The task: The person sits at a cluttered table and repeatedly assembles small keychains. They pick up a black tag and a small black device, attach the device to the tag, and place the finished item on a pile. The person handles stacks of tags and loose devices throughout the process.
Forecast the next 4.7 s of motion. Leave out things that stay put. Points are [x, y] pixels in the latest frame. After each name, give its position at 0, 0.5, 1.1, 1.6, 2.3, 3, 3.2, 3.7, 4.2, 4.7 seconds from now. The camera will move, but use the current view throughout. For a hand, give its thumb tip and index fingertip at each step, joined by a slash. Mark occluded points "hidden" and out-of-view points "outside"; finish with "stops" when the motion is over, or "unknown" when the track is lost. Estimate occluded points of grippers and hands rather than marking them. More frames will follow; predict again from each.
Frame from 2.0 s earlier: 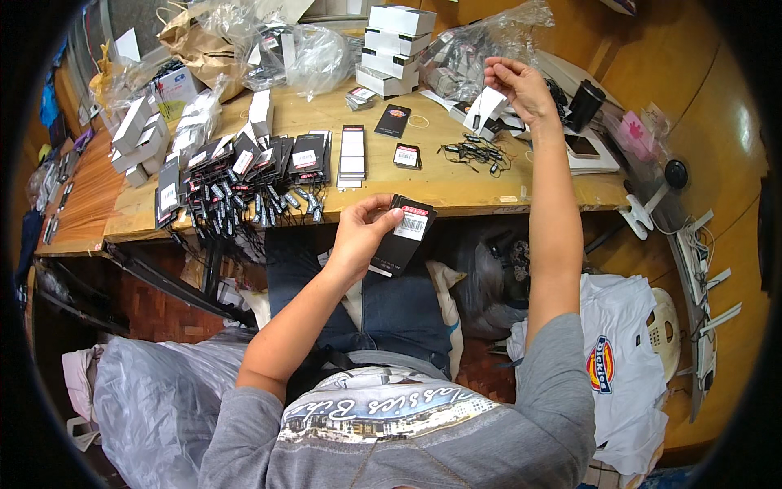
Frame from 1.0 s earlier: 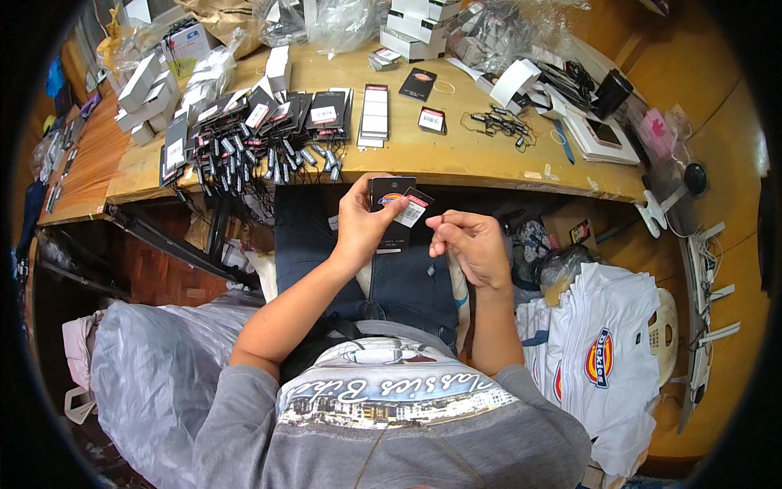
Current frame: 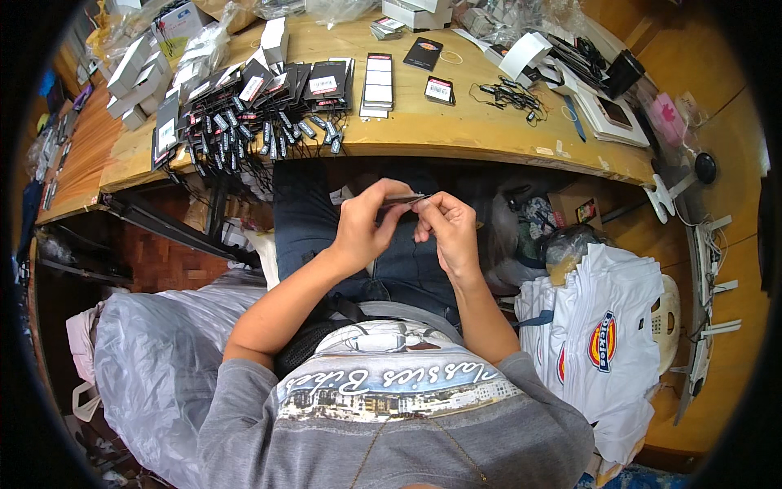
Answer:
bundle of hang tags with barcode label: [404, 199] [405, 201] [405, 201] [415, 208] [401, 222] [418, 246] [417, 224] [436, 229] [407, 243] [399, 252]
black string fastener: [417, 248] [417, 233] [415, 236] hidden hidden hidden hidden [452, 205] [448, 208] [443, 215]
left hand: [401, 204]/[406, 191] [399, 204]/[400, 193] [393, 199]/[403, 187] [399, 210]/[400, 204] [398, 222]/[400, 215] [366, 200]/[361, 203] [373, 191]/[370, 192] [428, 199]/[441, 187] [432, 208]/[428, 185] [430, 213]/[426, 195]
right hand: [421, 204]/[419, 211] [420, 210]/[425, 216] [422, 210]/[426, 215] [418, 217]/[424, 220] [413, 223]/[418, 224] [429, 243]/[424, 238] [447, 232]/[440, 220] [463, 205]/[461, 195] [466, 203]/[459, 204] [455, 206]/[450, 209]

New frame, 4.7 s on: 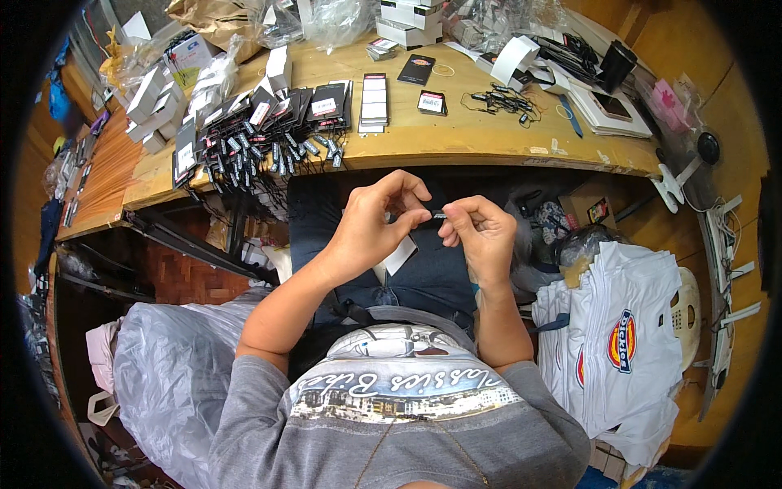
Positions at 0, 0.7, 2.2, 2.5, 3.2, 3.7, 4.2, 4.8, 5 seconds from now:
bundle of hang tags with barcode label: [398, 253] [427, 221] [323, 106] stops
black string fastener: [437, 216] [442, 176] hidden hidden hidden hidden hidden hidden hidden
long white tag with red header: [374, 98] [374, 98] [374, 98] [375, 93] [374, 47] [330, 48] [330, 68] [393, 127] [379, 131]
black Dickies logo tag: hidden hidden hidden hidden [485, 57] [422, 52] [417, 76] [402, 93] [389, 96]
left hand: [424, 215]/[420, 198] [426, 202]/[432, 197] [382, 106]/[379, 68] [376, 112]/[372, 71] [382, 59]/[372, 32] [329, 37]/[333, 33] [336, 57]/[338, 53] [384, 64]/[386, 69] [373, 67]/[377, 73]
right hand: [448, 207]/[444, 211] [441, 179]/[443, 188] [429, 61]/[435, 59] [411, 77]/[427, 61] [485, 67]/[492, 47] [407, 24]/[420, 26] [419, 59]/[427, 51] [426, 68]/[433, 68] [437, 105]/[443, 96]

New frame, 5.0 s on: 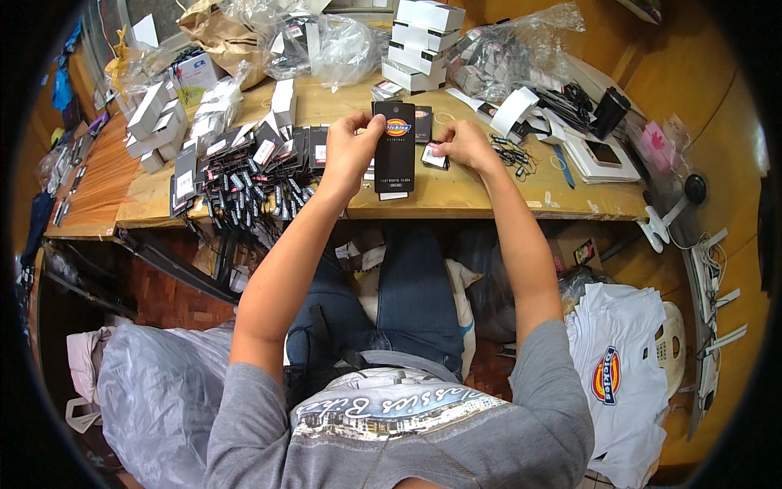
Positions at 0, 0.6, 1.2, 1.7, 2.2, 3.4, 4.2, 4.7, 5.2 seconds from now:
long white tag with red header: [392, 194] [420, 200] [401, 210] hidden hidden hidden hidden hidden hidden
black Dickies logo tag: [395, 147] [427, 165] [414, 175] [495, 192] [429, 266] [367, 239] [378, 242] stops
small barcode tag: [435, 155] [438, 139] [423, 151] [498, 190] [438, 255] [381, 246] [383, 256] stops
black string fastener: hidden hidden [478, 112] [492, 154] [508, 217] hidden hidden hidden hidden
left hand: [382, 116]/[384, 121] [431, 128]/[426, 126] [416, 140]/[419, 140] [493, 176]/[486, 166] [440, 238]/[433, 234] [382, 242]/[376, 225] [391, 246]/[387, 228] stops
right hand: [437, 154]/[443, 145] [439, 122]/[447, 117] [488, 94]/[486, 95] [500, 108]/[487, 98] [582, 170]/[571, 167] [412, 247]/[412, 247] [411, 248]/[412, 247] [412, 251]/[413, 250] [407, 255]/[408, 255]

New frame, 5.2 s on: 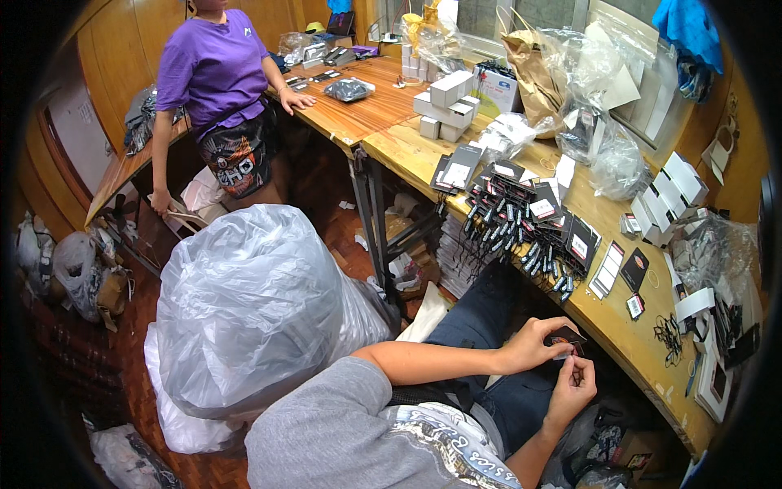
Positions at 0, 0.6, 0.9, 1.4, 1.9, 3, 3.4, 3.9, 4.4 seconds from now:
long white tag with red header: hidden hidden hidden hidden hidden [569, 331] [568, 342] [566, 357] [519, 367]
black Dickies logo tag: [562, 337] [565, 329] [551, 326] [560, 335] [567, 343] [573, 329] [573, 350] [572, 358] [526, 367]
small barcode tag: [565, 351] [569, 346] [568, 335] [574, 350] [571, 351] [568, 352] [573, 356] [576, 359] hidden
left hand: [568, 347]/[575, 333] [573, 336]/[576, 322] [568, 327]/[568, 314] [567, 345]/[572, 332] [562, 350]/[578, 343] [563, 331]/[575, 327] [561, 347]/[575, 342] [557, 350]/[572, 354] [550, 362]/[550, 356]

